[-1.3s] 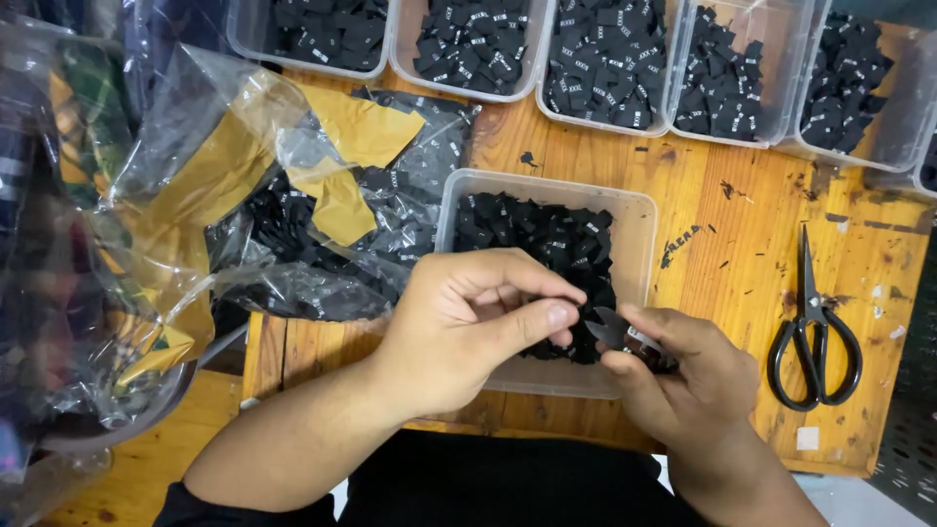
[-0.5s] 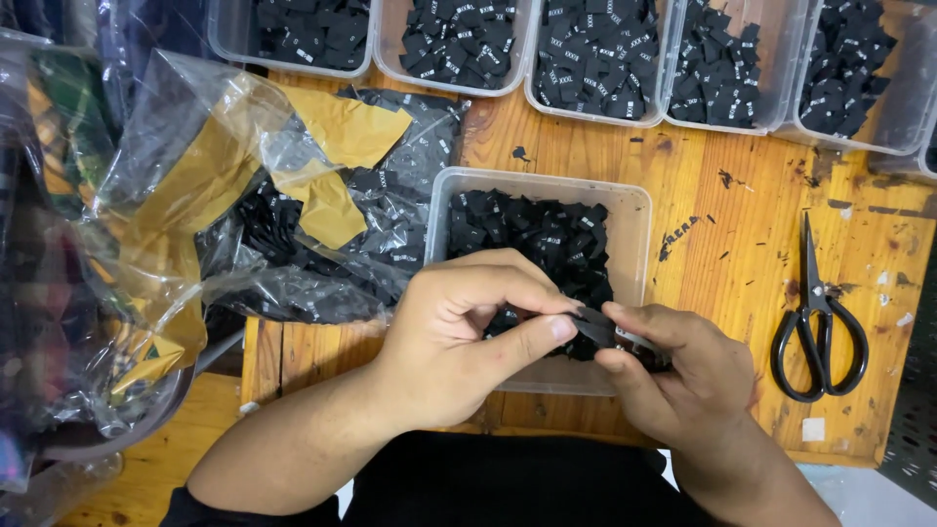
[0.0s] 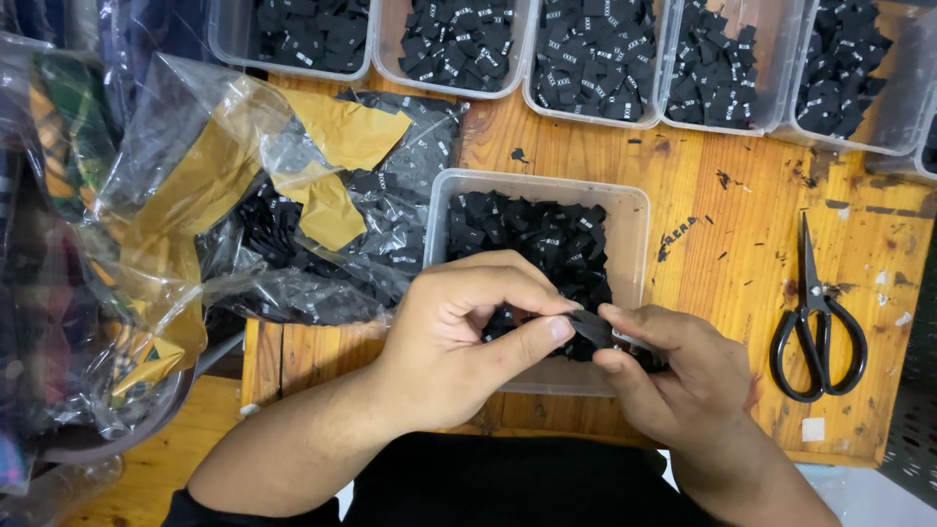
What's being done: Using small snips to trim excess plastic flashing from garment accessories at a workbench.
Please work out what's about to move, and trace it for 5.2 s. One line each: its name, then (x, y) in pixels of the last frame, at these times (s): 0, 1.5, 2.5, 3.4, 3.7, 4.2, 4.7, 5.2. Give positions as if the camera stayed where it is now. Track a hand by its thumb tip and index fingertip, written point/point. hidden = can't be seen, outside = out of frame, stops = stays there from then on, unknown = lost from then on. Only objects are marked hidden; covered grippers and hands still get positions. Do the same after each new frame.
left hand: (569, 324)/(577, 314) (571, 327)/(578, 315) (571, 330)/(578, 321) stops

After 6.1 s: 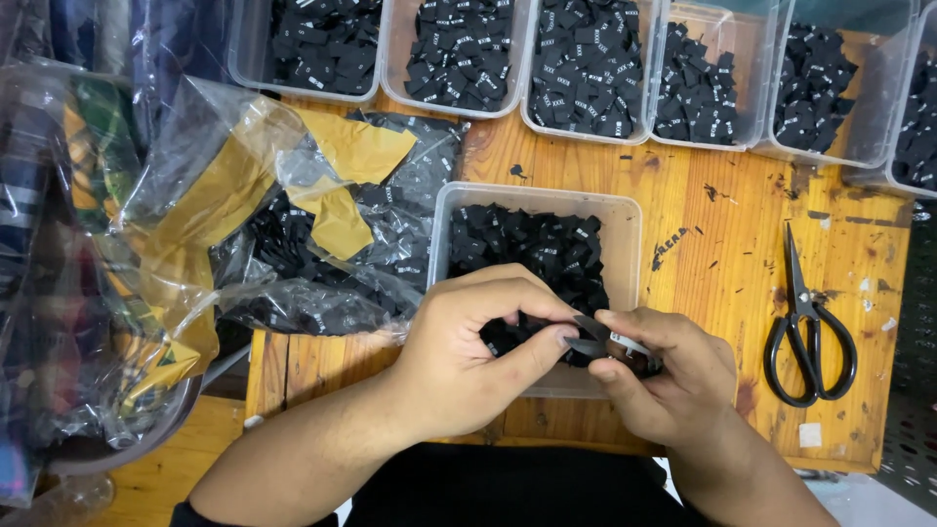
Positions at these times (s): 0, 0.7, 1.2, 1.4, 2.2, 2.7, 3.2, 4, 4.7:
small thread snips: (615, 346) (643, 393) (640, 415) (639, 412) (647, 416) (649, 417) (644, 406) (635, 399) (634, 398)
small black size label: (575, 328) (592, 354) (595, 359) (596, 361) (599, 369) (585, 358) (592, 358) stops
left hand: (574, 329)/(580, 330) (582, 346)/(596, 344) (599, 365)/(608, 365) (595, 363)/(607, 363) (595, 364)/(604, 356) (594, 369)/(570, 349) (594, 364)/(556, 368) (583, 358)/(580, 362) (582, 359)/(591, 353)
right hand: (596, 366)/(607, 316) (589, 395)/(603, 349) (588, 393)/(596, 376) (591, 394)/(596, 373) (593, 387)/(602, 372) (595, 386)/(603, 372) (596, 383)/(604, 369) (587, 375)/(595, 362) (586, 374)/(593, 360)

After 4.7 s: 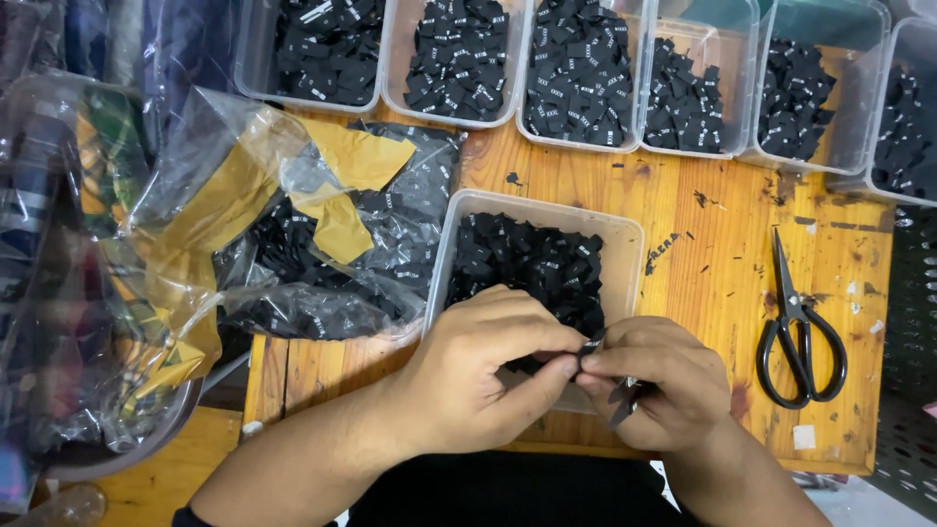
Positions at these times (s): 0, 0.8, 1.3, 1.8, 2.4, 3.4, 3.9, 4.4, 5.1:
small thread snips: (627, 395) (623, 388) (618, 386) (616, 386) (645, 393) (657, 398) (663, 336) (660, 335) (640, 378)
small black size label: (586, 350) (584, 346) (577, 348) (578, 346) (588, 372) (559, 338) (544, 320) (541, 317) (578, 339)
left hand: (575, 355)/(584, 350) (580, 361)/(582, 351) (574, 354)/(584, 346) (570, 351)/(580, 346) (573, 355)/(573, 365) (594, 386)/(606, 370) (549, 330)/(559, 304) (548, 321)/(550, 277) (565, 340)/(582, 325)
right hand: (580, 373)/(587, 359) (579, 373)/(586, 353) (572, 372)/(585, 349) (570, 371)/(582, 349) (574, 406)/(596, 347) (590, 399)/(605, 381) (616, 332)/(625, 305) (621, 330)/(621, 303) (583, 358)/(590, 342)

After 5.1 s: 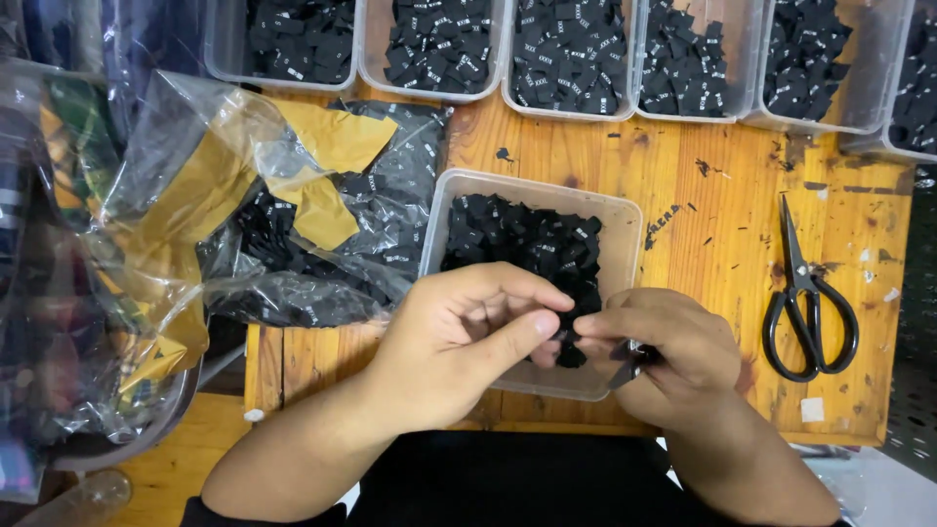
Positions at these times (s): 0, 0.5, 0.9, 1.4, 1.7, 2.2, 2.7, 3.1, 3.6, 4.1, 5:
small thread snips: (634, 359) (646, 323) (647, 325) (753, 262) outside outside (687, 244) (563, 258) (571, 246) (623, 362) (637, 298)
small black size label: (568, 321) (563, 312) (573, 317) (675, 249) (904, 112) hidden hidden hidden hidden hidden hidden
left hand: (553, 323)/(570, 306) (544, 308)/(542, 297) (548, 315)/(549, 303) (523, 308)/(527, 278) (485, 274)/(482, 250) (461, 256)/(460, 226) (352, 219)/(367, 203) (361, 217)/(381, 211) (406, 247)/(422, 233) (519, 314)/(516, 289) (524, 291)/(528, 265)
right hand: (575, 340)/(582, 323) (599, 321)/(590, 294) (600, 319)/(601, 317) (710, 260)/(713, 275) (934, 122)/(920, 137) outside (642, 241)/(630, 216) (594, 257)/(552, 203) (570, 250)/(547, 220) (577, 326)/(563, 300) (561, 295)/(571, 260)

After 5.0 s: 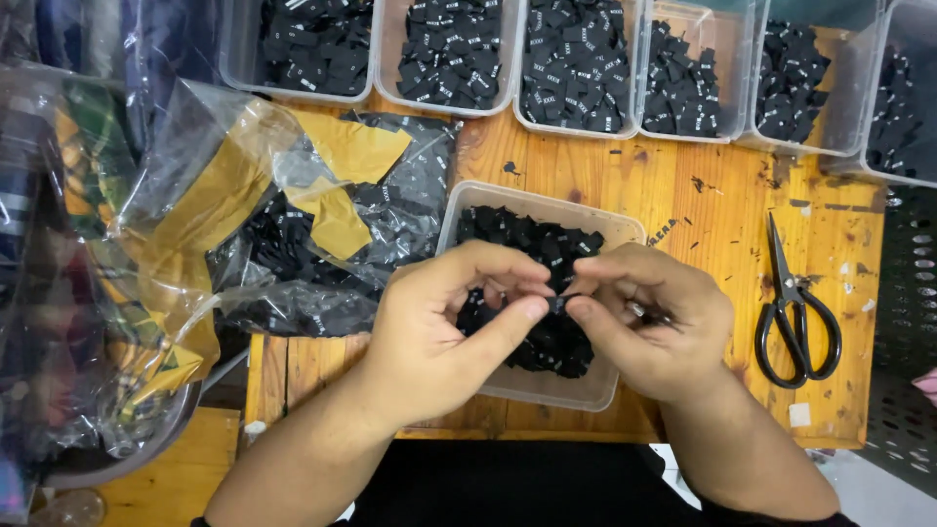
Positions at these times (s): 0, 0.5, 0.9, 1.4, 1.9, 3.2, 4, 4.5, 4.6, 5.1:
small thread snips: (644, 307) (664, 296) (773, 160) (736, 152) (727, 150) (641, 231) (628, 229) (627, 228) (625, 228) (671, 241)
small black size label: (558, 303) (576, 286) hidden hidden hidden hidden hidden hidden hidden hidden
left hand: (540, 300)/(545, 276) (501, 286)/(530, 264) (472, 274)/(489, 272) (452, 250)/(469, 248) (483, 259)/(496, 250) (567, 341)/(576, 287) (562, 281)/(558, 280) (553, 275)/(551, 286) (550, 276)/(548, 290) (590, 286)/(590, 283)
right hand: (570, 304)/(581, 271) (595, 280)/(613, 254) (725, 138)/(741, 119) (704, 135)/(713, 115) (707, 132)/(707, 111) (599, 214)/(603, 186) (591, 224)/(589, 191) (592, 223)/(587, 194) (591, 224)/(587, 194) (611, 230)/(610, 201)

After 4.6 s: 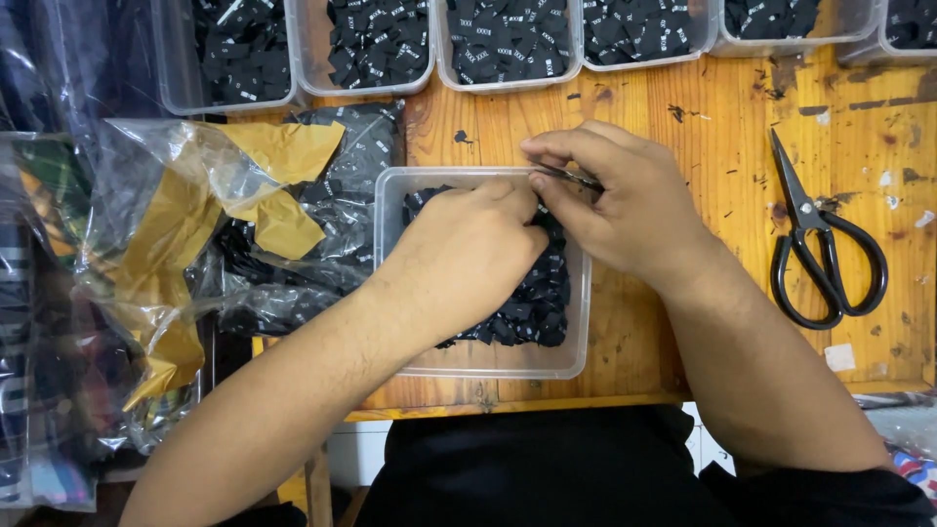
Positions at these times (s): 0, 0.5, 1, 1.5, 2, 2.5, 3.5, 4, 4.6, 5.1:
small thread snips: (574, 177) (607, 183) (581, 243) (580, 243) (567, 245) (583, 230) (599, 213) (593, 232) (567, 242) (571, 241)
small black size label: hidden (512, 243) (489, 236) (485, 233) (476, 228) (508, 230) (519, 214) (516, 236) (503, 248) (514, 239)
small black size label: hidden hidden hidden hidden hidden hidden hidden (466, 231) (478, 245) (501, 252)
left hand: (512, 241)/(511, 255) (518, 247)/(518, 244) (476, 244)/(480, 233) (478, 252)/(474, 223) (472, 247)/(461, 210) (457, 244)/(476, 215) (483, 276)/(480, 284) (463, 250)/(451, 210) (474, 253)/(476, 235) (471, 259)/(488, 234)
right hand: (537, 179)/(526, 148) (541, 182)/(533, 151) (514, 256)/(509, 227) (520, 247)/(514, 226) (501, 264)/(500, 231) (524, 235)/(525, 240) (533, 220)/(535, 223) (532, 241)/(533, 250) (508, 260)/(512, 255) (516, 255)/(530, 265)

